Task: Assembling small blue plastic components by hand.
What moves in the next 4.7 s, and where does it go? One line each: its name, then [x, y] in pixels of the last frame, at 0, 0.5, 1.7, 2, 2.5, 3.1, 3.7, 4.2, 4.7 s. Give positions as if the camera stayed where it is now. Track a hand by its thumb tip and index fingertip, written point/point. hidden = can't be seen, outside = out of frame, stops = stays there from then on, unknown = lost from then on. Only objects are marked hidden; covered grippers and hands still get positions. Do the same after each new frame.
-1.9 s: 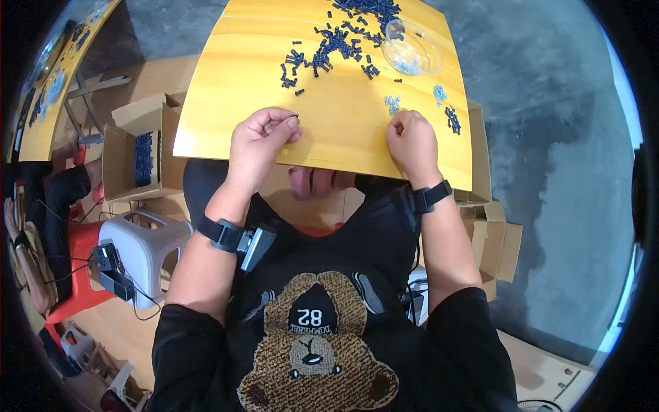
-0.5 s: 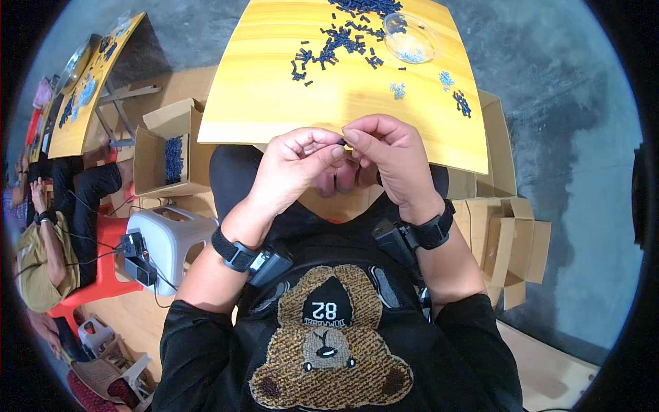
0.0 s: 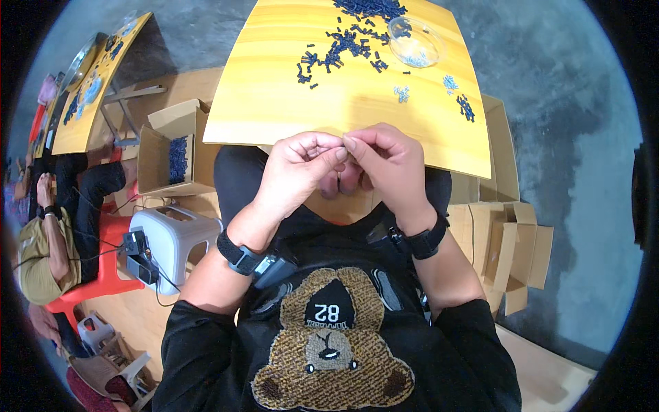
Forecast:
small dark blue plastic sleeve: [341, 142] [334, 139] [299, 126] [301, 125] hidden hidden [310, 129] [320, 139] [331, 143]
small dark blue plastic sleeve: [314, 85] [314, 85] [314, 87] [318, 87] [325, 87] [323, 87] [314, 136] [324, 156] [340, 157]
tiny light blue insert: hidden [337, 140] [302, 127] [303, 126] hidden hidden [312, 130] [322, 140] [335, 142]
left hand: [342, 153]/[346, 148] [332, 144]/[336, 144] [292, 129]/[300, 131] [294, 129]/[301, 129] unknown
right hand: [352, 145]/[350, 144] [340, 162]/[339, 135] [320, 85]/[321, 86] [321, 88]/[322, 90] [334, 89]/[333, 89] [328, 85]/[333, 87] [325, 139]/[325, 134] [335, 162]/[335, 153] [348, 159]/[347, 153]

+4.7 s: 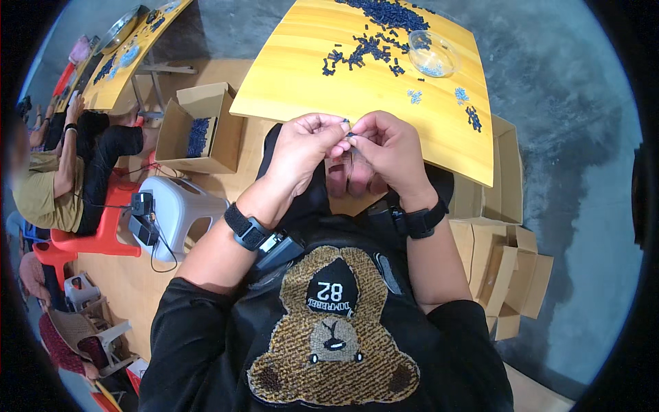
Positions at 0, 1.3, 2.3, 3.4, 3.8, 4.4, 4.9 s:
small dark blue plastic sleeve: [344, 122] [362, 139] [359, 143] [347, 138] [349, 139] [346, 135] [344, 131]
small dark blue plastic sleeve: [350, 135] [367, 134] [362, 140] [352, 138] [353, 139] hidden hidden
left hand: [343, 124]/[346, 123] [354, 143]/[360, 141] [356, 149]/[360, 147] [346, 143]/[350, 144] [348, 145]/[350, 147] [341, 138]/[347, 139] [338, 134]/[348, 136]
right hand: [357, 138]/[357, 133] [375, 132]/[370, 128] [371, 138]/[366, 133] [357, 135]/[357, 136] [358, 133]/[357, 136] [349, 135]/[348, 133] [345, 145]/[347, 129]

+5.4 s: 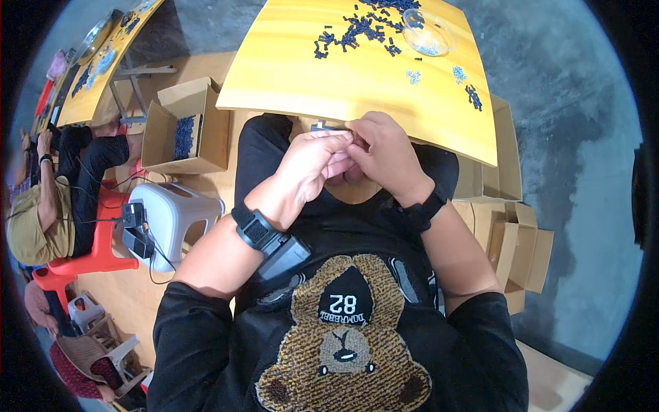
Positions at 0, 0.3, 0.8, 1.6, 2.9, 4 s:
left hand: [349, 133]/[357, 136] [356, 134]/[363, 137] [357, 132]/[363, 134] [357, 131]/[361, 133] [273, 54]/[281, 50] [303, 72]/[308, 66]
right hand: [355, 145]/[358, 136] [364, 144]/[370, 134] [362, 143]/[372, 141] [363, 140]/[371, 139] [366, 137]/[372, 137] [343, 76]/[347, 77]

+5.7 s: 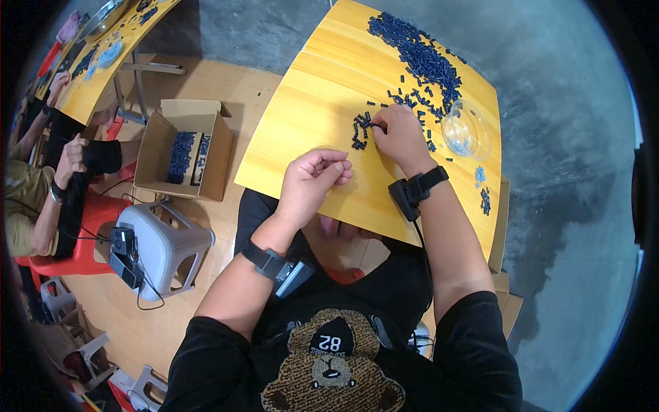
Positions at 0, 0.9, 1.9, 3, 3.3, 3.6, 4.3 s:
small dark blue plastic sleeve: [372, 125] [375, 205] [378, 225] [374, 231] [373, 222] [363, 172] [355, 166]
left hand: [340, 165]/[345, 156] [365, 205]/[365, 200] [369, 230]/[370, 222] [370, 229]/[374, 219] [368, 222]/[371, 220] [359, 177]/[363, 176] [352, 169]/[355, 167]
right hand: [380, 126]/[380, 124] [377, 211]/[378, 204] [389, 238]/[388, 223] [379, 245]/[379, 229] [376, 241]/[379, 229] [427, 216]/[430, 207] [439, 180]/[438, 181]

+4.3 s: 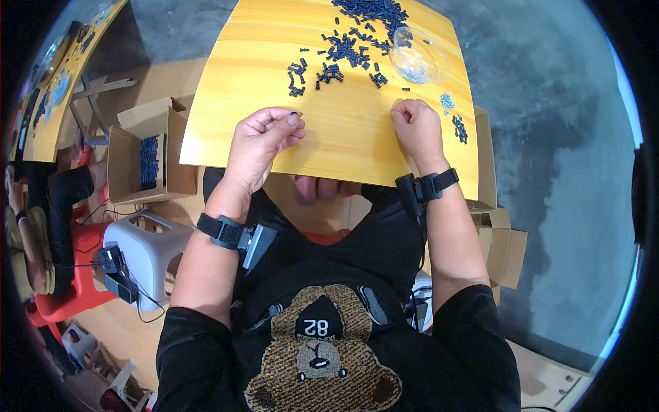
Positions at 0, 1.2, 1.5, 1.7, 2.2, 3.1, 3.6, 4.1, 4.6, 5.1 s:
small dark blue plastic sleeve: [295, 113] [291, 112] [292, 110] [291, 112] [291, 113] [336, 171] [338, 174] [336, 172] [330, 164] hidden
tiny light blue insert: hidden hidden hidden hidden [378, 133] [340, 162] [338, 168] [336, 167] [334, 167] hidden
left hand: [292, 117]/[296, 115] [289, 116]/[294, 114] [289, 115]/[294, 113] [289, 116]/[293, 113] [288, 117]/[292, 115] [333, 180]/[337, 172] [336, 182]/[340, 178] [335, 183]/[338, 176] [331, 172]/[334, 174] [327, 168]/[332, 171]
right hand: [400, 113]/[399, 115] [391, 114]/[391, 114] [391, 119]/[393, 123] [390, 125]/[390, 127] [384, 141]/[382, 139] [348, 165]/[344, 164] [346, 167]/[342, 166] [343, 166]/[343, 169] [344, 176]/[338, 164] [335, 185]/[333, 160]

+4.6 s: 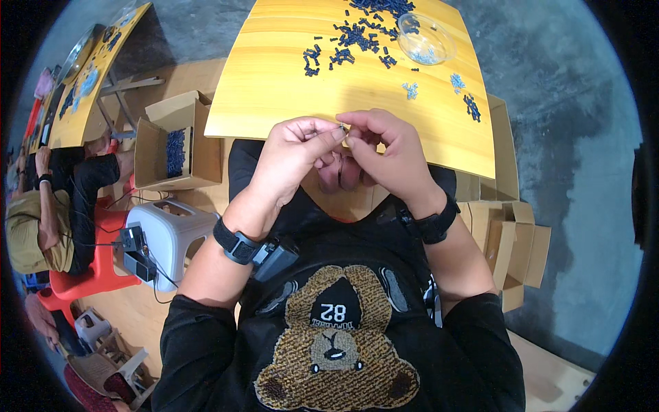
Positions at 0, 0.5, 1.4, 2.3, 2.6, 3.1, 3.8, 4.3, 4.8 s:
small dark blue plastic sleeve: [341, 127] hidden hidden [356, 151] [350, 140] [311, 106] [307, 107] [304, 105] [326, 124]
small dark blue plastic sleeve: hidden hidden hidden hidden hidden hidden [333, 67] [320, 112] [329, 134]
tiny light blue insert: [344, 129] hidden hidden [359, 154] [353, 141] [315, 107] [310, 108] [307, 106] [328, 124]
left hand: [341, 133]/[345, 137] [337, 128]/[342, 131] [336, 129]/[342, 130] [354, 155]/[358, 157] [342, 140]/[348, 142] [306, 107]/[312, 109] [303, 107]/[309, 111] [300, 107]/[306, 110] [323, 125]/[327, 127]
right hand: [353, 136]/[347, 126] [344, 144]/[341, 120] [345, 142]/[343, 128] [423, 83]/[406, 82] [433, 79]/[411, 84] [349, 77]/[353, 87] [338, 69]/[343, 70] [329, 111]/[332, 111] [334, 137]/[338, 134]

